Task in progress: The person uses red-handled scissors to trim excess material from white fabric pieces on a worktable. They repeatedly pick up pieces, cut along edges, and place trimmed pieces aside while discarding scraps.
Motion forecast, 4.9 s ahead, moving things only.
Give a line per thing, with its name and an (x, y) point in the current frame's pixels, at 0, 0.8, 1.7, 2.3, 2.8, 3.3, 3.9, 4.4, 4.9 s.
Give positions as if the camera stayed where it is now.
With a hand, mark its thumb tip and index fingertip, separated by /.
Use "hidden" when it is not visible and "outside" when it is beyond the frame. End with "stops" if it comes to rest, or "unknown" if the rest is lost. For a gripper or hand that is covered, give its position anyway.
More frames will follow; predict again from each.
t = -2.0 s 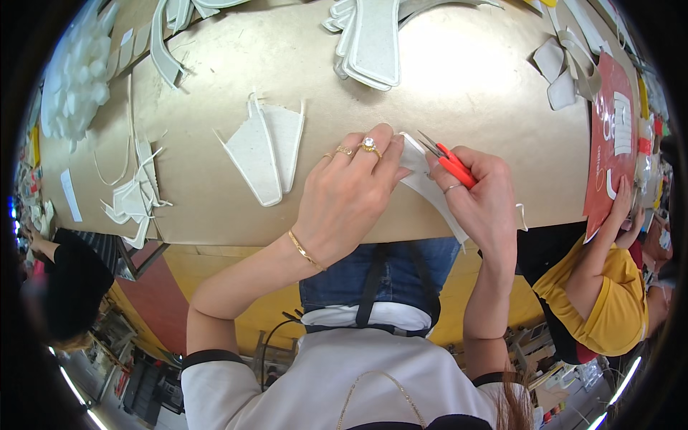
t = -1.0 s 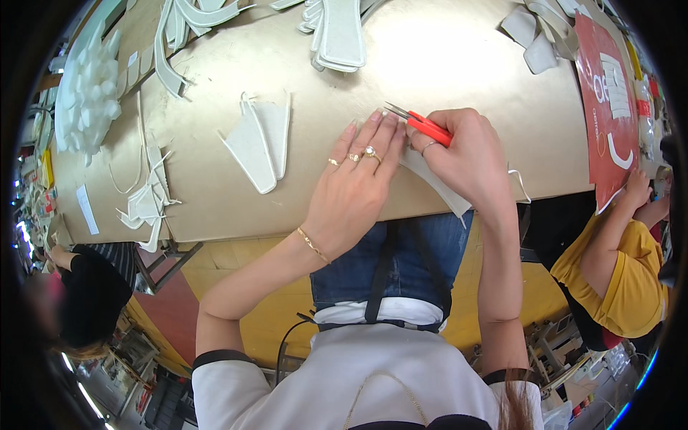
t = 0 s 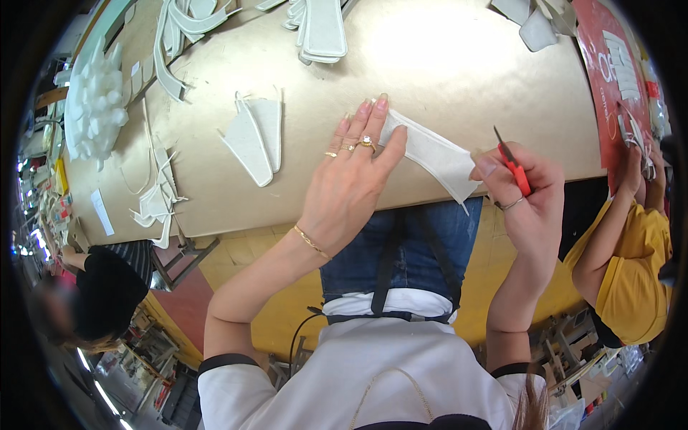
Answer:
red-handled thread snips: (514, 168) (520, 204) (526, 200) (483, 166) (509, 174) (507, 174) (505, 169) (505, 166) (500, 166)
thin white tape strip: (432, 133) (454, 160) (460, 162) (439, 144) (456, 152) (460, 154) (466, 156) stops
left hand: (371, 162)/(399, 128) (369, 160)/(390, 110) (374, 159)/(421, 131) (378, 169)/(420, 131) (377, 171)/(424, 131) (379, 173)/(434, 142) (393, 174)/(450, 149) (409, 185)/(446, 147) (418, 185)/(451, 152)
right hand: (478, 163)/(481, 178) (500, 203)/(504, 206) (503, 197)/(505, 204) (468, 166)/(483, 177) (491, 175)/(502, 182) (491, 174)/(507, 186) (491, 171)/(506, 182) stops

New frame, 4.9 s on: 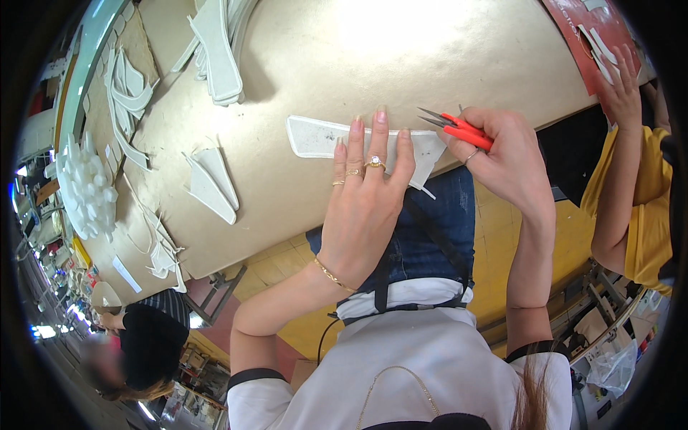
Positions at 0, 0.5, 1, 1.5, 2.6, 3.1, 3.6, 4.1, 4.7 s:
red-handled thread snips: (462, 130) (459, 130) (484, 137) (480, 137) (519, 87) (461, 132) (432, 121) (421, 109) (429, 101)
long curved white fabric piece: (368, 143) (369, 141) (369, 143) (368, 142) (382, 151) (372, 155) (369, 157) (364, 161) (226, 50)
thin white tape strip: (424, 132) (411, 131) (445, 134) (448, 137) (474, 104) (435, 138) (406, 100) (403, 98) hidden
left hand: (379, 178)/(402, 133) (398, 174)/(418, 134) (393, 175)/(423, 130) (396, 175)/(433, 134) (380, 164)/(372, 127) (379, 155)/(359, 152) (370, 152)/(356, 141) (370, 154)/(359, 138) (213, 40)/(174, 32)
right hand: (449, 136)/(476, 145) (450, 136)/(476, 145) (473, 141)/(491, 156) (468, 144)/(485, 154) (507, 87)/(525, 109) (453, 134)/(470, 109) (423, 122)/(434, 98) (419, 116)/(426, 95) (418, 107)/(451, 73)

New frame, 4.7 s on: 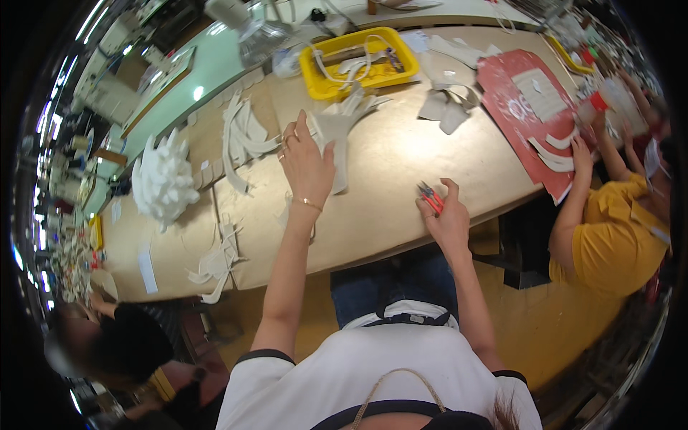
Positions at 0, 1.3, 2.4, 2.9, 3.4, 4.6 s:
red-handled thread snips: (431, 199) (473, 328) (420, 362) (463, 420) outside (411, 314)
thin white tape strip: hidden (451, 303) (441, 367) (517, 413) (490, 387) (439, 275)
left hand: (332, 137)/(313, 120) (530, 327)/(527, 324) (540, 422)/(548, 398) (530, 402)/(519, 378) (505, 372)/(509, 366) (503, 321)/(500, 313)
right hand: (424, 202)/(445, 183) (475, 324)/(474, 325) (427, 353)/(420, 353) unknown

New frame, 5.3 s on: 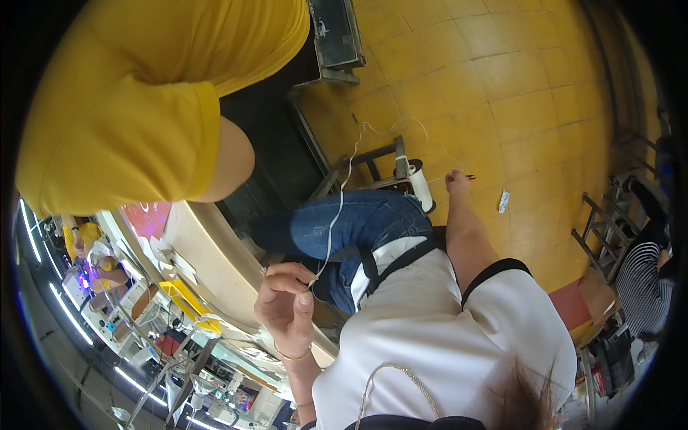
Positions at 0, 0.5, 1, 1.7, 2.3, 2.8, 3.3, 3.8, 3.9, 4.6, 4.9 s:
red-handled thread snips: (464, 177) (615, 155) (573, 181) (244, 298) (209, 259) (188, 249) (183, 252) (217, 242) (229, 256) (253, 297) (255, 299)
short tapered white fabric piece: hidden hidden hidden (178, 312) (185, 264) (194, 252) (228, 298) (256, 286) (258, 284) (264, 293) (264, 293)
thin white tape strip: (342, 199) (447, 144) (477, 138) (267, 308) (250, 277) (235, 210) (218, 235) (246, 255) (252, 266) (267, 308) (265, 309)
left hand: (309, 293)/(301, 288) (328, 310)/(318, 305) (343, 308)/(338, 307) (256, 305)/(253, 307) (205, 263)/(195, 266) (209, 261)/(209, 260) (243, 307)/(233, 302) (289, 281)/(263, 279) (294, 276)/(264, 275) (272, 315)/(268, 307) (266, 315)/(268, 314)
right hand: (455, 167)/(457, 171) (619, 151)/(618, 145) unknown

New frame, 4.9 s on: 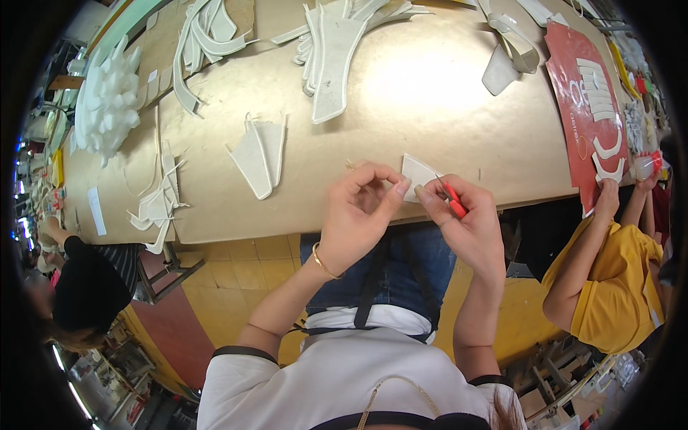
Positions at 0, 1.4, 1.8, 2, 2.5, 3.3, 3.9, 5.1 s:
red-handled thread snips: (453, 200) (435, 172) (457, 177) (473, 191) (476, 195) (472, 195) (488, 194) (450, 234)
short tapered white fabric piece: (419, 176) (415, 186) (420, 188) (421, 187) (424, 187) (420, 186) (434, 195) (434, 202)
thin white tape strip: (414, 187) (400, 158) (419, 166) (428, 172) (437, 178) (428, 172) (460, 196) (450, 193)
left hand: (403, 186)/(398, 182) (402, 204)/(412, 171) (401, 205)/(406, 168) (404, 205)/(406, 166) (404, 200)/(408, 159) (424, 219)/(451, 180) (423, 194)/(441, 178) (425, 202)/(440, 182)
right hand: (423, 193)/(430, 202) (426, 171)/(435, 178) (444, 175)/(453, 188) (458, 187)/(468, 201) (462, 193)/(474, 205) (463, 192)/(473, 200) (481, 198)/(488, 183) (460, 221)/(455, 200)

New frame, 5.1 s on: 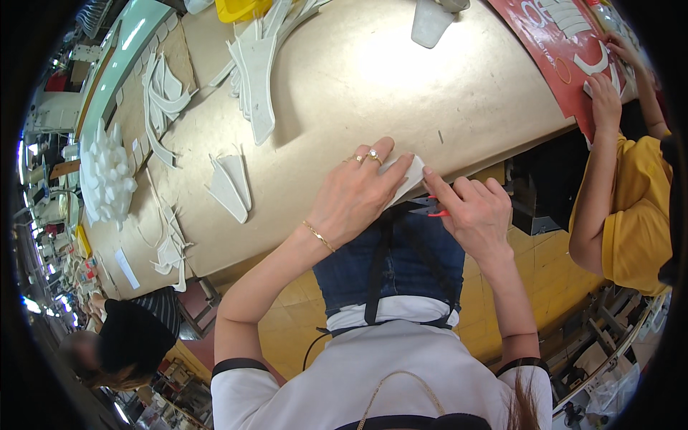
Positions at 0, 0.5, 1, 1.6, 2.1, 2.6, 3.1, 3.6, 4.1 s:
red-handled thread snips: (434, 209) (438, 207) (497, 217) (429, 80) (378, 109) (381, 104) (372, 105) (399, 126) (426, 145)
short tapered white fabric piece: (405, 181) (412, 174) (395, 191) (362, 159) (376, 159) stops
thin white tape strip: (420, 166) (422, 166) (450, 185) (376, 117) (351, 127) (355, 131) (357, 128) (365, 131) (378, 139)
left hand: (397, 182)/(405, 158) (406, 169)/(420, 152) (409, 163)/(404, 150) (336, 151)/(321, 138) (351, 155)/(346, 136) stops
right hand: (443, 192)/(428, 171) (439, 208)/(428, 171) (481, 211)/(496, 226) (412, 84)/(434, 77) (359, 120)/(391, 121) (359, 111)/(393, 131) (353, 111)/(381, 133) (378, 133)/(403, 145) (404, 150)/(421, 165)

